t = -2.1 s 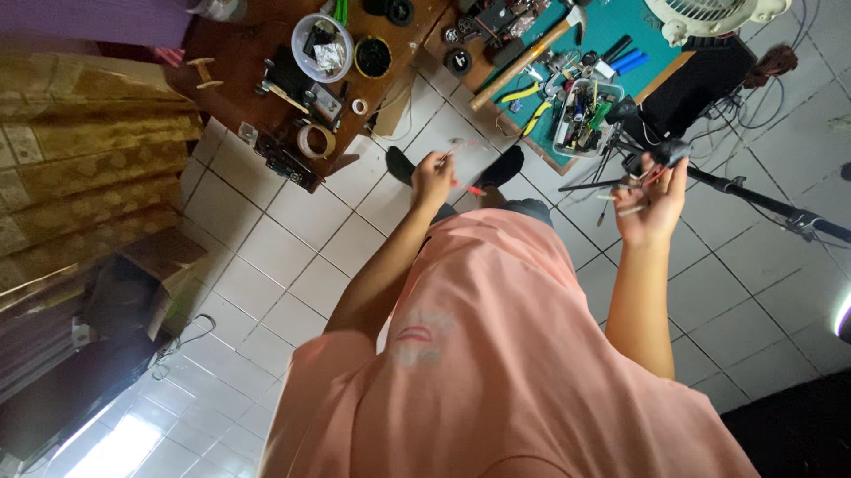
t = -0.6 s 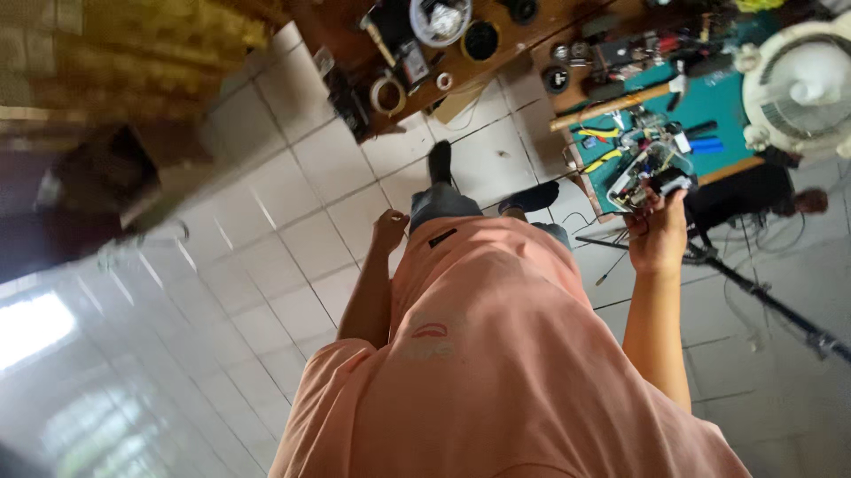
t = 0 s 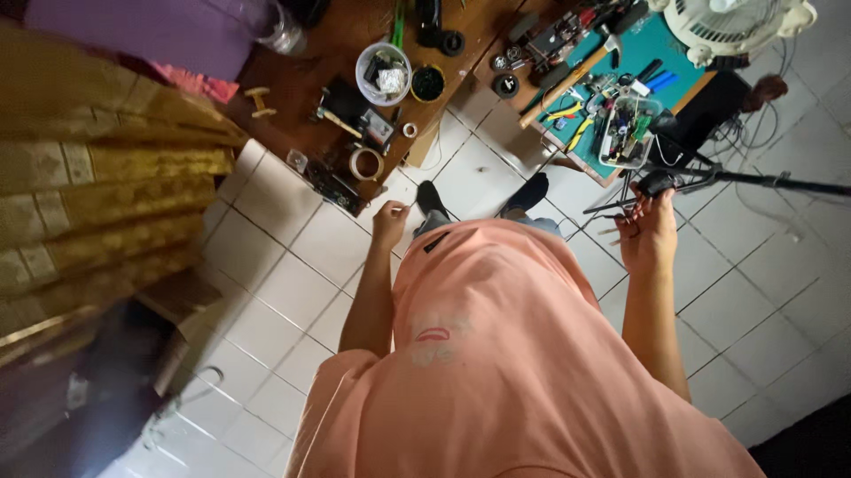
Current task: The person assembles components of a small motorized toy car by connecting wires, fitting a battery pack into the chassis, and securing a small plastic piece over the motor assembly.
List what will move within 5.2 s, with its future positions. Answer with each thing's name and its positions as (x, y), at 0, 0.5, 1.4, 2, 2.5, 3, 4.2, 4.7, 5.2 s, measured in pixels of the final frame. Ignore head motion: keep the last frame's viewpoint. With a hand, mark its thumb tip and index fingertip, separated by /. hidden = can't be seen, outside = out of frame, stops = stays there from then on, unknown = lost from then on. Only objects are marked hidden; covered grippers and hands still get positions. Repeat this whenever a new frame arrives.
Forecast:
black electronic module with wires: (656, 183) (643, 211) (681, 188) (684, 196) (685, 184) (682, 182) (683, 189) (682, 185) (670, 185)
left hand: (410, 205)/(404, 205) (439, 183)/(436, 176) (442, 190)/(439, 186) (441, 189)/(436, 183) (439, 191)/(434, 187) (438, 191)/(433, 186) (439, 194)/(433, 189) (436, 193)/(430, 189) (427, 203)/(423, 199)
right hand: (671, 193)/(645, 187) (656, 224)/(635, 213) (699, 200)/(674, 191) (704, 206)/(672, 198) (706, 196)/(672, 188) (703, 192)/(670, 187) (702, 201)/(668, 193) (700, 197)/(669, 186) (690, 195)/(654, 189)

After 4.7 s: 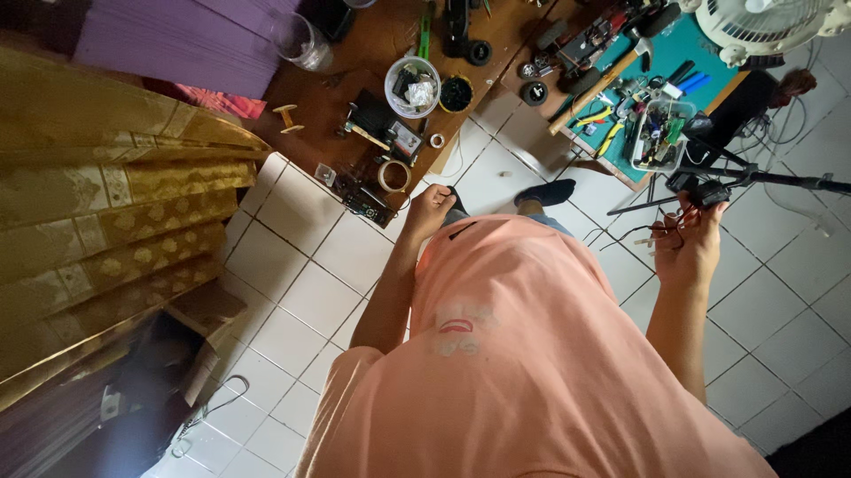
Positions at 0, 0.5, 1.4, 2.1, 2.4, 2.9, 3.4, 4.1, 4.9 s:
black electronic module with wires: (709, 194) (696, 194) (722, 191) (498, 230) (508, 220) (509, 207) (509, 192) (510, 171) (511, 173)
small white glue bottle: (504, 174) (504, 174) hidden hidden hidden (464, 137) (318, 112) (309, 109) (295, 99)
left hand: (454, 197)/(447, 192) (445, 206)/(440, 203) (467, 197)/(460, 190) (481, 125)/(480, 125) (485, 109)/(483, 109) (477, 141)/(472, 141) (317, 115)/(309, 115) (311, 113)/(302, 112) (519, 16)/(519, 12)
right hand: (728, 208)/(695, 195) (717, 205)/(679, 198) (742, 201)/(711, 193) (505, 235)/(505, 236) (513, 224)/(509, 219) (516, 207)/(512, 205) (514, 191)/(508, 197) (515, 171)/(507, 174) (516, 178)/(510, 173)

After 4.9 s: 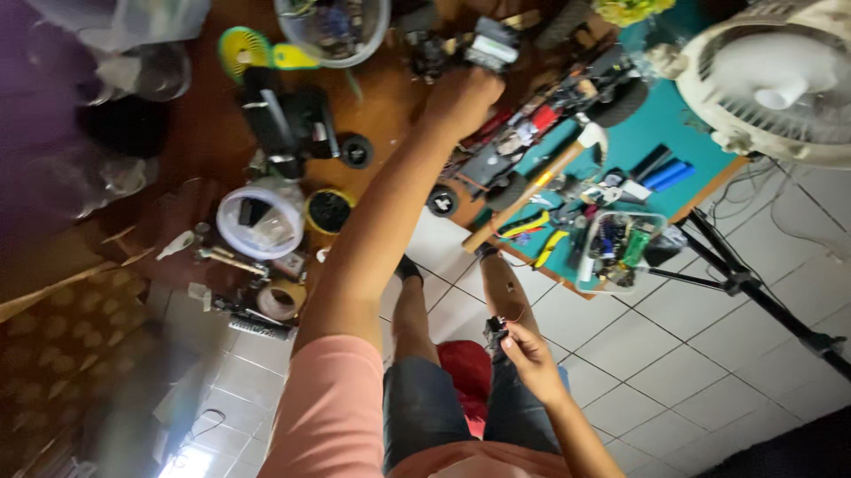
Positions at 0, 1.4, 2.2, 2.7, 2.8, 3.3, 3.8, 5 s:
black electronic module with wires: (497, 331) (541, 340) outside outside outside outside outside outside
red lighter: hidden (456, 109) outside outside outside outside outside outside
left hand: (489, 95)/(490, 89) (471, 129)/(472, 101) outside outside outside outside outside outside
right hand: (505, 341)/(496, 327) (561, 342)/(525, 338) outside outside outside outside outside outside

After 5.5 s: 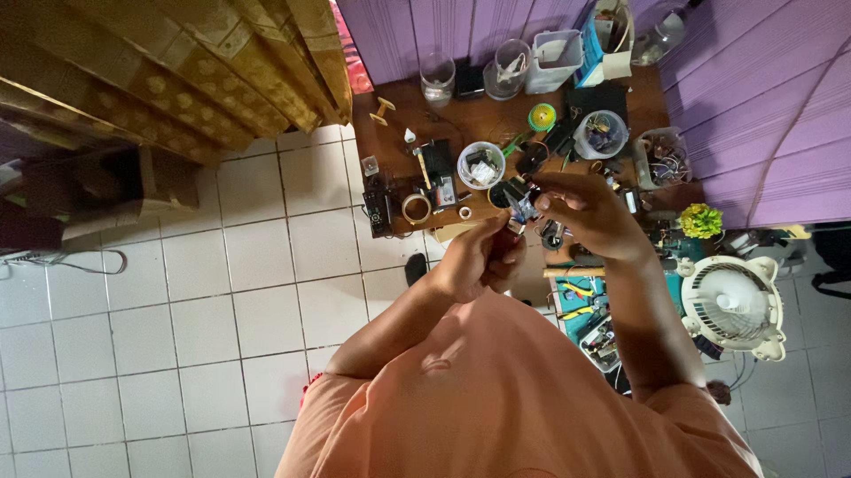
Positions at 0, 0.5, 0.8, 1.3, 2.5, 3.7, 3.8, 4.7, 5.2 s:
black electronic module with wires: (519, 199) (518, 200) (519, 201) (520, 201) (524, 201) (525, 201) (524, 201) (522, 197) (549, 233)
red lighter: (507, 238) (506, 239) (507, 238) (504, 236) (507, 238) (504, 235) (503, 235) (505, 240) (407, 244)
left hand: (500, 207)/(500, 255) (500, 207)/(500, 255) (502, 208)/(500, 255) (495, 206)/(497, 253) (500, 206)/(496, 255) (495, 207)/(493, 255) (495, 206)/(494, 255) (501, 210)/(500, 261) (403, 231)/(411, 238)
right hand: (537, 204)/(526, 181) (537, 204)/(524, 181) (538, 204)/(524, 183) (539, 205)/(524, 186) (544, 206)/(528, 188) (546, 205)/(532, 190) (544, 205)/(532, 188) (546, 205)/(533, 190) (556, 246)/(550, 238)

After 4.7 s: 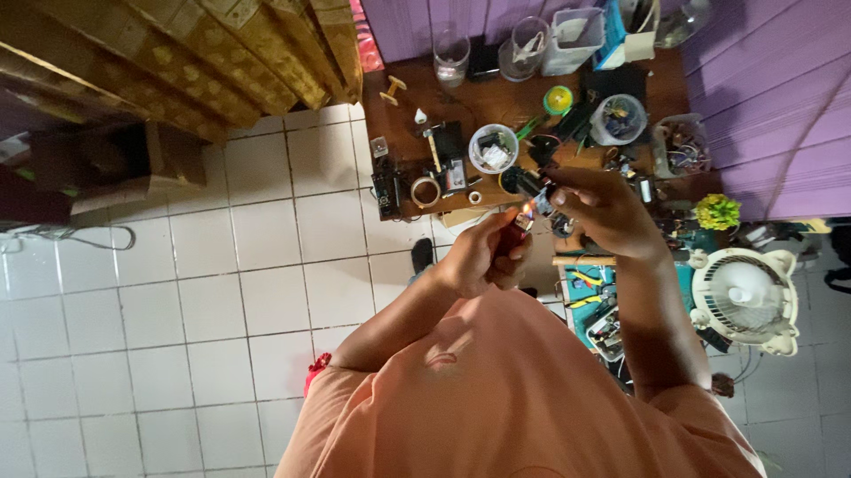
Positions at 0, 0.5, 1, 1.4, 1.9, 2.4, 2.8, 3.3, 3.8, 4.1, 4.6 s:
black electronic module with wires: (533, 187) (559, 225) (562, 289) (558, 287) (562, 284) (591, 303) (617, 324) (605, 325) (613, 327) (624, 340) (618, 358)
toy car chassis with wheels: (435, 151) (435, 151) (435, 151) (433, 141) (439, 156) (553, 270) (629, 354) (654, 370) (652, 367) (656, 380) (681, 425)
red lighter: (515, 232) (414, 231) (408, 162) (396, 177) stops
left hand: (511, 201)/(509, 253) (411, 221)/(419, 227) (419, 166)/(410, 167) (440, 169)/(436, 173) (444, 189)/(442, 191) (520, 276)/(517, 265) (553, 324)/(552, 305) (567, 331)/(567, 315) (570, 329)/(566, 314) (566, 331)/(564, 322) (560, 350)/(566, 334)
right hand: (558, 197)/(545, 180) (567, 238)/(561, 230) (572, 289)/(563, 293) (569, 289)/(557, 289) (576, 288)/(563, 291) (593, 314)/(603, 303) (610, 329)/(623, 326) (599, 329)/(611, 332) (605, 334)/(622, 335) (620, 352)/(650, 340) (613, 378)/(622, 345)

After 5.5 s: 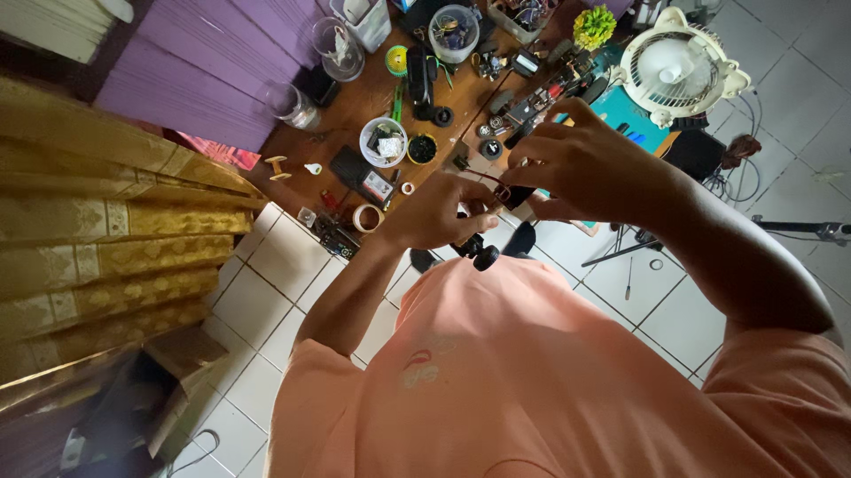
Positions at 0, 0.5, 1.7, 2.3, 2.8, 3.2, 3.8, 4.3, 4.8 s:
black electronic module with wires: (515, 194) (516, 197) (509, 199) (514, 232) (505, 241) (494, 234) (499, 237) (499, 243) (506, 244)
toy car chassis with wheels: (495, 206) (494, 206) (495, 208) (513, 238) (508, 246) (500, 241) (512, 248) (510, 254) (520, 258)
left hand: (494, 223)/(492, 215) (495, 220)/(497, 204) (493, 224)/(491, 212) (504, 264)/(500, 246) (500, 270)/(497, 251) (498, 255)/(487, 202) (505, 250)/(493, 232) (505, 255)/(498, 236) (512, 263)/(506, 237)
right hand: (530, 202)/(507, 185) (530, 209)/(505, 185) (522, 213)/(499, 185) (540, 244)/(520, 208) (511, 251)/(506, 232) (500, 248)/(499, 226) (513, 255)/(513, 238) (513, 261)/(507, 256) (519, 269)/(519, 264)

